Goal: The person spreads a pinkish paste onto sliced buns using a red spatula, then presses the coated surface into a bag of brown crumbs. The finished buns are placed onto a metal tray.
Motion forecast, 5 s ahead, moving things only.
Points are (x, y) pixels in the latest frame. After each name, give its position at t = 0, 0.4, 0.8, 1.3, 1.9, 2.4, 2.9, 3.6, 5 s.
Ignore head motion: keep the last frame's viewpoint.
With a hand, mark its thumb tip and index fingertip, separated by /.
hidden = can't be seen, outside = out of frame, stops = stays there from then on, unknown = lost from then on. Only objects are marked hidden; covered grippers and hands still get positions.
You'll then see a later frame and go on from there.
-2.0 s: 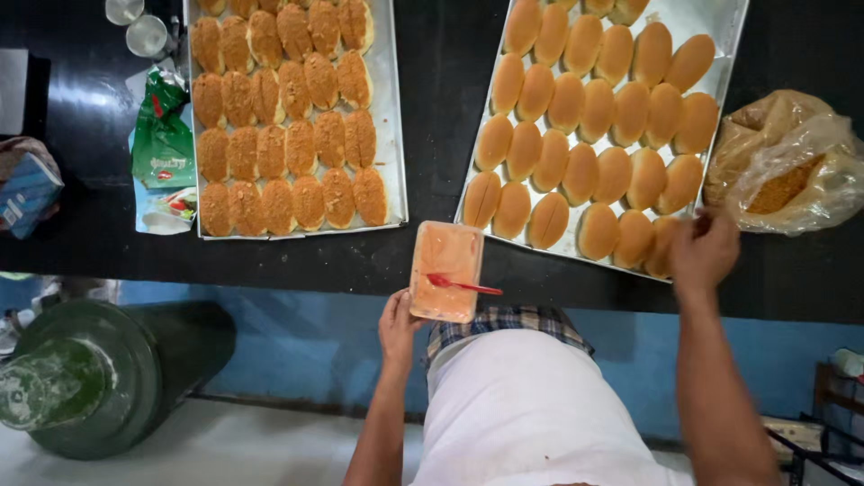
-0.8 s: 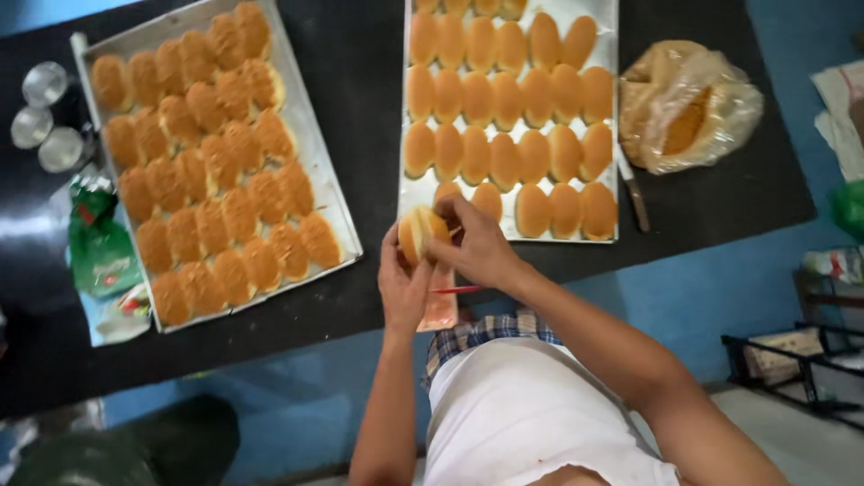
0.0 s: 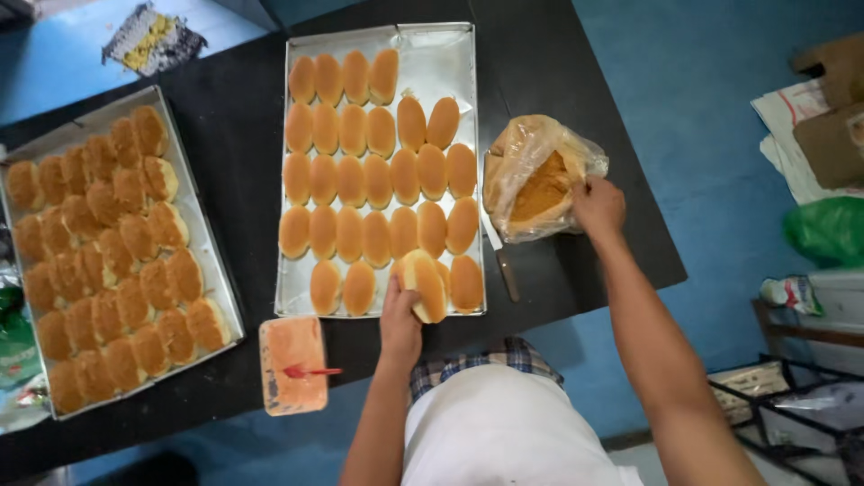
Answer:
sliced oval bun: (424, 285) (415, 291) (407, 299) (371, 329) (376, 325) (379, 325) (387, 323) (366, 332) (256, 457)
clear plastic bag of brown crumbs: (540, 180) (581, 202) (579, 197) (550, 200) (560, 198) (563, 206) (554, 203) (565, 208) (565, 208)
left hand: (417, 295)/(400, 266) (410, 296)/(395, 274) (400, 304)/(384, 282) (363, 335)/(349, 316) (369, 332)/(355, 307) (370, 332)/(359, 310) (379, 330)/(368, 308) (367, 333)/(345, 320) (220, 484)/(238, 458)
right hand: (577, 181)/(581, 193) (639, 206)/(650, 197) (556, 195)/(557, 181) (534, 182)/(536, 168) (532, 189)/(535, 164) (521, 215)/(515, 187) (539, 199)/(540, 178) (377, 340)/(381, 306) (305, 376)/(311, 368)

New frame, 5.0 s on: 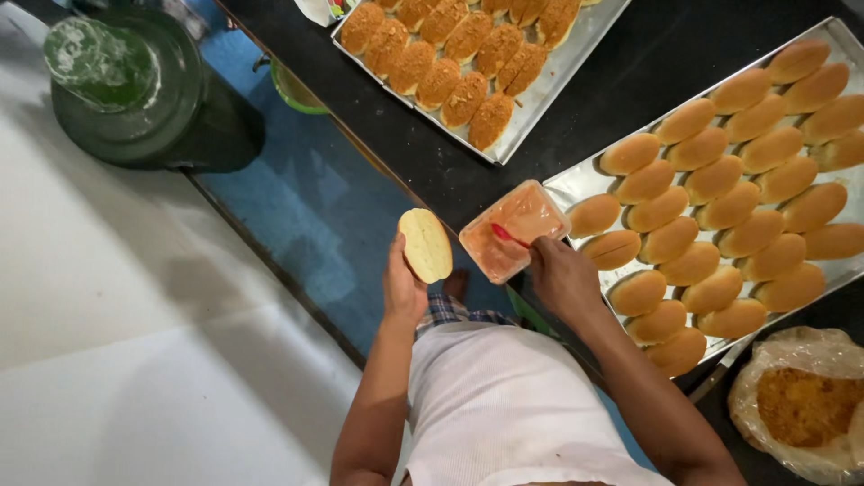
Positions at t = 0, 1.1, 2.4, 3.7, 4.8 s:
red plastic spatula: (513, 239) (522, 229) (531, 219) (496, 262) (504, 249)
sliced oval bun: (425, 244) (471, 225) (488, 204) (400, 211) (439, 191)
left hand: (402, 233)/(414, 228) (457, 213)/(456, 201) (473, 194)/(469, 177) (371, 196)/(395, 177) (416, 174)/(433, 173)
right hand: (530, 252)/(537, 252) (558, 249)/(551, 235) (577, 245)/(557, 226) (518, 275)/(514, 267) (534, 273)/(523, 245)

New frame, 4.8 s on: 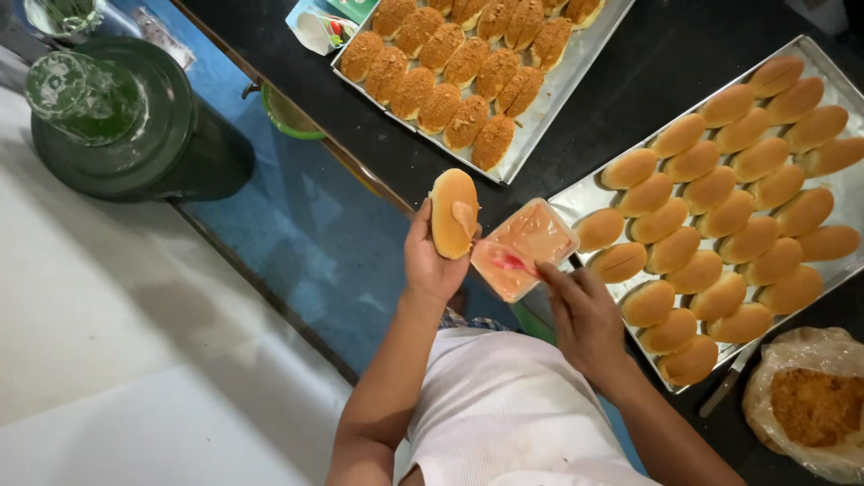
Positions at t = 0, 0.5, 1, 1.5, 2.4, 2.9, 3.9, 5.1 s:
red plastic spatula: (522, 267) (554, 210) (582, 205) (614, 233) (587, 252) (614, 223) (540, 273) (552, 266)
sliced oval bun: (454, 213) (499, 236) (521, 235) (562, 235) (573, 238) (561, 230) (474, 208) (532, 206)
left hand: (430, 197)/(447, 196) (479, 207)/(500, 203) (483, 201)/(526, 197) (500, 188)/(570, 190) (504, 188)/(583, 194) (485, 186)/(571, 185) (411, 190)/(466, 183) (459, 168)/(545, 163)
right hand: (554, 290)/(542, 263) (585, 235)/(579, 213) (622, 237)/(612, 218) (649, 270)/(640, 261) (605, 275)/(600, 258) (644, 257)/(639, 235) (566, 284)/(555, 277) (588, 296)/(576, 273)

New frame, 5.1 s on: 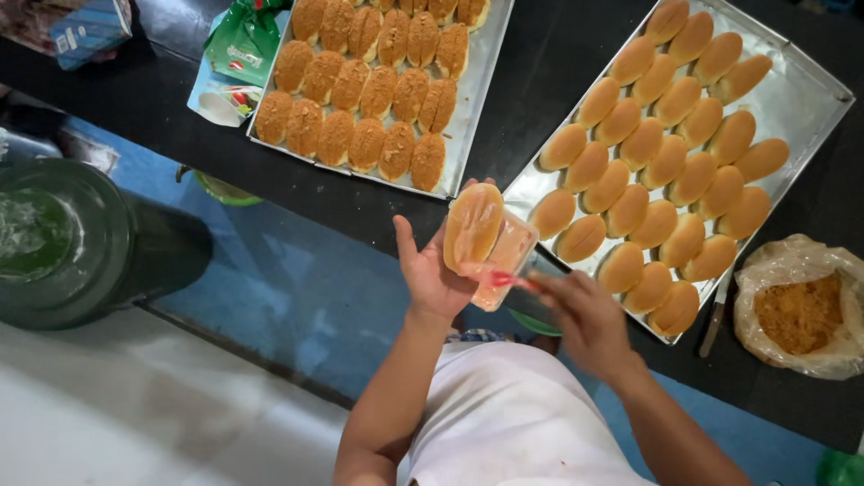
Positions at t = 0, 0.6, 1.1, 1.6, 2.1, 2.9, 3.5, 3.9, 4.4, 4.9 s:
red plastic spatula: (510, 279) (526, 244) (501, 268) (511, 243) (538, 242) (646, 277) outside outside outside outside
sliced oval bun: (473, 229) (482, 232) (486, 226) (488, 226) (504, 215) (633, 244) (773, 293) (858, 311) (838, 305) (837, 301)
left hand: (391, 216)/(472, 184) (399, 219)/(483, 183) (403, 222)/(471, 184) (400, 218)/(477, 181) (418, 204)/(495, 175) (548, 203)/(642, 195) (708, 227)/(791, 245) (810, 241)/outside (826, 260)/(836, 277) (838, 347)/(844, 297)
right hand: (553, 298)/(535, 279) (572, 269)/(554, 247) (550, 288)/(529, 273) (564, 259)/(544, 251) (587, 269)/(572, 249) (697, 302)/(687, 288) outside outside outside outside

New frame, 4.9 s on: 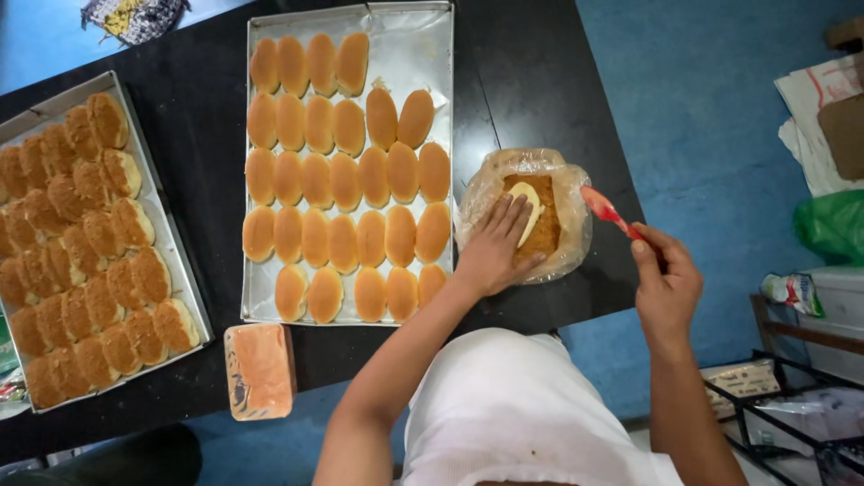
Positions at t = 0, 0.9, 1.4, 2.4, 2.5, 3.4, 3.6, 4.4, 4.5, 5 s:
red plastic spatula: (612, 216) (593, 223) (602, 218) (610, 217) (609, 217) (597, 217) (589, 217) (512, 224) (498, 234) (456, 262)
sliced oval bun: (522, 213) (518, 215) (537, 234) (538, 213) (532, 216) (511, 226) (499, 231) (266, 291) (271, 287) (251, 299)
left hand: (545, 255)/(530, 204) (527, 239)/(518, 227) (540, 266)/(542, 256) (535, 224)/(531, 216) (517, 222)/(513, 216) (486, 225)/(483, 221) (473, 231)/(472, 225) (258, 313)/(257, 293) (267, 316)/(260, 293) (224, 308)/(233, 295)
right hand: (641, 242)/(640, 227) (618, 246)/(618, 233) (623, 242)/(625, 230) (634, 246)/(635, 234) (632, 245)/(634, 232) (618, 244)/(621, 232) (613, 244)/(615, 232) (540, 248)/(541, 236) (527, 258)/(528, 247) (478, 287)/(483, 272)

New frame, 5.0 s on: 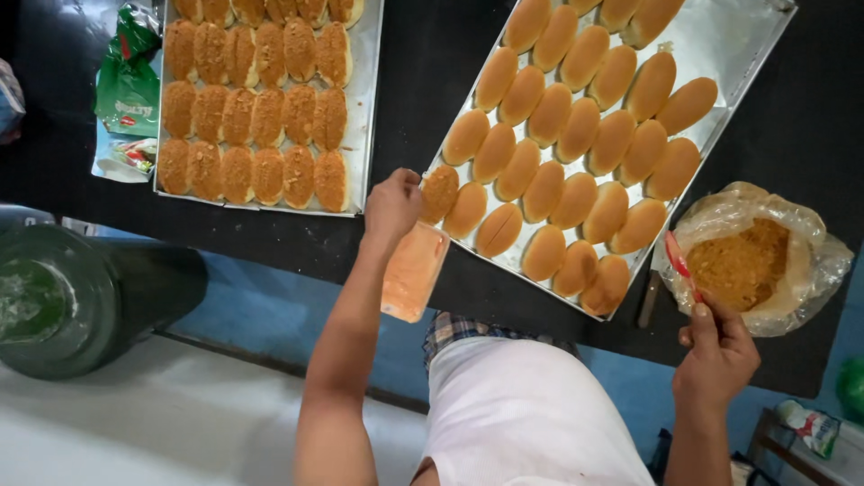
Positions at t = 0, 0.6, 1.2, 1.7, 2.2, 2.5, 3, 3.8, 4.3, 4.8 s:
red plastic spatula: (683, 270) (683, 267) (594, 252) (463, 277) (404, 295) (413, 301) (409, 309) (384, 327) (439, 322) (508, 311)
sliced oval bun: (466, 211) (476, 210) (525, 272) (459, 319) (398, 347) (352, 363) (354, 355) (364, 334) (384, 307) (463, 289)
left hand: (410, 190)/(416, 180) (487, 210)/(473, 183) (517, 273)/(496, 256) (467, 346)/(423, 322) (388, 367)/(379, 345) (345, 384)/(322, 373) (346, 375)/(326, 365) (367, 350)/(339, 338) (379, 322)/(359, 305) (459, 308)/(433, 274)
right hand: (704, 307)/(709, 294) (707, 301)/(709, 287) (579, 267)/(594, 267) (470, 314)/(498, 301) (411, 316)/(437, 311) (423, 320)/(454, 309) (436, 316)/(433, 308) (414, 330)/(406, 327) (483, 334)/(461, 319) (570, 315)/(546, 308)

